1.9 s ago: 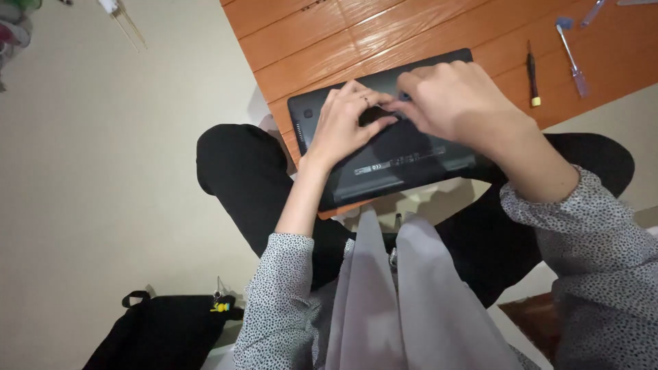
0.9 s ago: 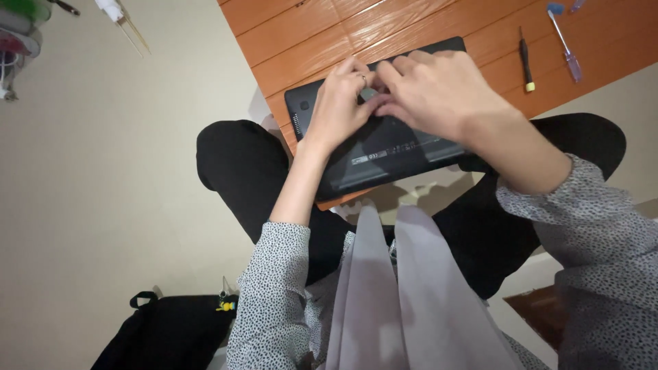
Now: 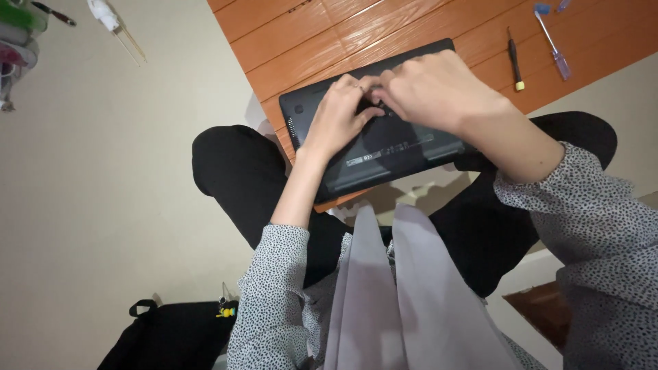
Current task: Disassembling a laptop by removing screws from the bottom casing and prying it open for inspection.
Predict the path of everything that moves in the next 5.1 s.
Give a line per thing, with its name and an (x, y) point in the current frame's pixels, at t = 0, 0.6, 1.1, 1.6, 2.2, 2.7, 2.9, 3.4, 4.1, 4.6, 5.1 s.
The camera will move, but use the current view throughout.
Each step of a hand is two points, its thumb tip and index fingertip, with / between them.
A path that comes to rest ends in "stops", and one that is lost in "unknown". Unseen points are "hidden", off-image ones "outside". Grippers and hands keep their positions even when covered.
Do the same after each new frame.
left hand: (378, 113)/(383, 85) (373, 113)/(376, 102) (375, 113)/(382, 82) (376, 112)/(372, 107) (378, 113)/(384, 82) (376, 113)/(377, 76) (361, 113)/(359, 63) (253, 120)/(244, 107) (265, 121)/(264, 111) (265, 120)/(267, 109) (270, 115)/(270, 104)
right hand: (380, 90)/(401, 85) (393, 98)/(395, 92) (386, 95)/(390, 94) (407, 100)/(387, 90) (392, 91)/(401, 90) (384, 100)/(377, 94) (386, 102)/(389, 102) (389, 114)/(391, 115) (393, 110)/(411, 98) (382, 114)/(392, 120) (386, 116)/(397, 116)

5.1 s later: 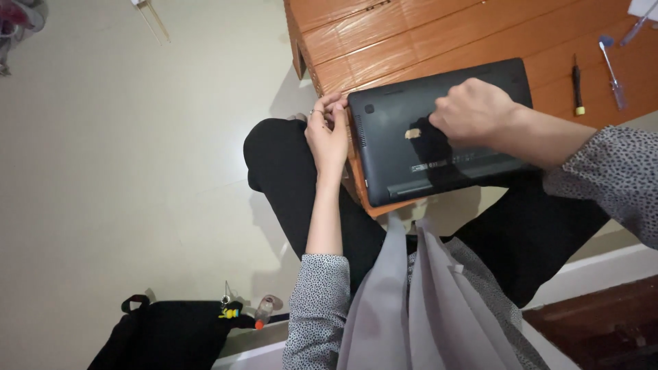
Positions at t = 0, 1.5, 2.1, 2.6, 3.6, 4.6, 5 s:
black precision screwdriver with blue cap: hidden hidden hidden hidden (576, 175) (560, 187) (470, 156)
low orange wooden table: (483, 36) (459, 41) (482, 51) (508, 52) stops
left hand: (341, 105)/(342, 95) (321, 144)/(312, 144) (323, 147)/(315, 146) (327, 75)/(326, 70) (361, 50)/(347, 48) (346, 119)/(333, 115) (350, 128)/(340, 111)
right hand: (451, 121)/(461, 122) (557, 107)/(555, 103) (555, 123)/(551, 115) (594, 147)/(592, 140) (628, 163)/(607, 161) (592, 164)/(607, 143) (479, 143)/(480, 130)

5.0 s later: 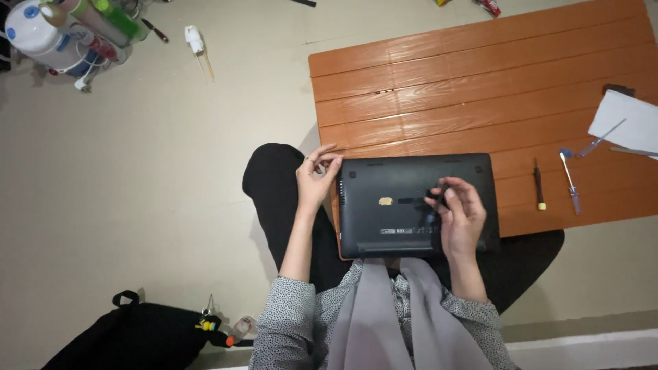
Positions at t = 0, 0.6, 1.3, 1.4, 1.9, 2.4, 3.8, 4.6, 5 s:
black precision screwdriver with blue cap: (440, 200) (436, 175) (416, 169) (420, 178) (431, 190) (431, 188) (463, 184) stops
left hand: (342, 161)/(335, 145) (345, 167)/(344, 152) (368, 182)/(361, 160) (374, 191)/(365, 162) (387, 197)/(379, 160) (388, 197)/(380, 152) (338, 244)/(334, 241) (340, 163)/(336, 153) (347, 159)/(346, 158)
right hand: (448, 191)/(451, 179) (419, 173)/(417, 166) (400, 174)/(405, 166) (400, 183)/(407, 175) (408, 194)/(413, 190) (405, 193)/(412, 185) (450, 185)/(456, 180) (448, 188)/(454, 184) (446, 191)/(452, 186)

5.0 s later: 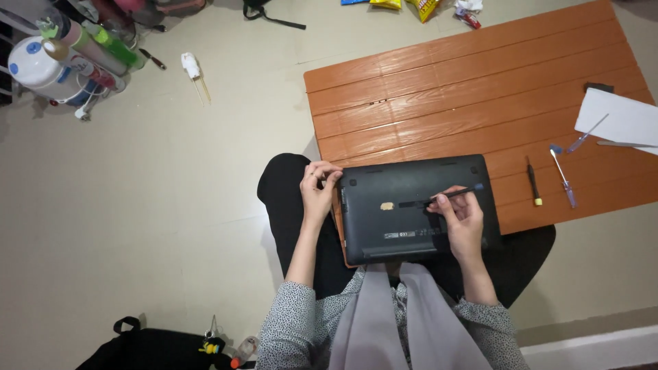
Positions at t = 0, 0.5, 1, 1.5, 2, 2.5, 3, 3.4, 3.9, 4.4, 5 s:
black precision screwdriver with blue cap: (455, 193) (455, 192) (455, 193) (456, 191) (457, 191) (458, 191) (457, 190) (387, 166) (360, 160) (352, 165) (353, 165)
right hand: (441, 198)/(447, 192) (440, 195)/(445, 190) (440, 195)/(444, 192) (441, 195)/(446, 191) (442, 194)/(446, 191) (442, 194)/(447, 190) (441, 193)/(446, 188) (369, 175)/(375, 170) (348, 169)/(350, 166) (340, 171)/(347, 172) (343, 167)/(339, 162)

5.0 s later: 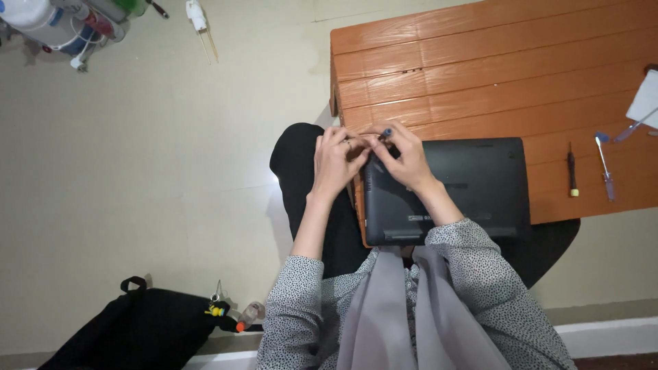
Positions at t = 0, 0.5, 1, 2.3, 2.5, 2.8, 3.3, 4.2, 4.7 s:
black precision screwdriver with blue cap: (381, 138) (375, 132) (360, 137) (379, 126) (378, 127) (378, 127) (378, 125) (510, 153) (508, 150)
left hand: (367, 152)/(366, 148) (367, 149)/(365, 148) (368, 148)/(362, 151) (369, 145)/(367, 143) (370, 142)/(371, 130) (369, 144)/(368, 125) (370, 140)/(374, 115) (401, 72)/(402, 69) (402, 69)/(396, 63)
right hand: (370, 139)/(367, 133) (367, 141)/(375, 138) (370, 145)/(367, 139) (367, 136)/(377, 135) (367, 136)/(377, 133) (370, 136)/(379, 132) (375, 133)/(379, 133) (513, 138)/(507, 140) (508, 142)/(501, 143)

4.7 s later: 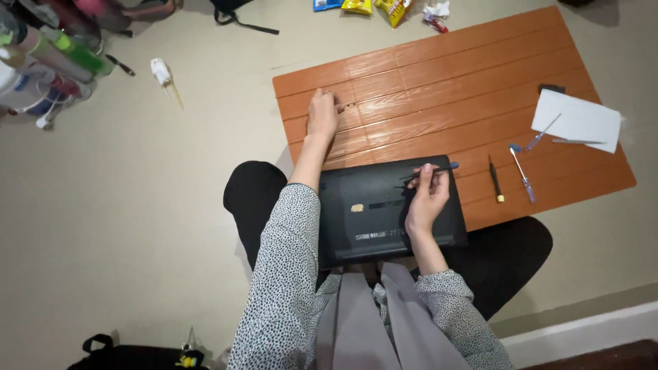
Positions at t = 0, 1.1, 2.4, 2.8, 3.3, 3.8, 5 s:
black precision screwdriver with blue cap: (432, 172) (386, 206) (351, 300) (352, 297) (355, 288) (356, 287) (340, 291)
left hand: (343, 109)/(337, 105) (321, 266)/(321, 267) (320, 280)/(316, 273) (320, 278)/(317, 272) (318, 269)/(316, 269) (325, 285)/(311, 263) (317, 284)/(320, 280)
right hand: (430, 164)/(426, 166) (372, 205)/(375, 203) (338, 292)/(338, 295) (339, 290)/(339, 291) (342, 283)/(343, 284) (350, 283)/(344, 283) (324, 280)/(322, 281)

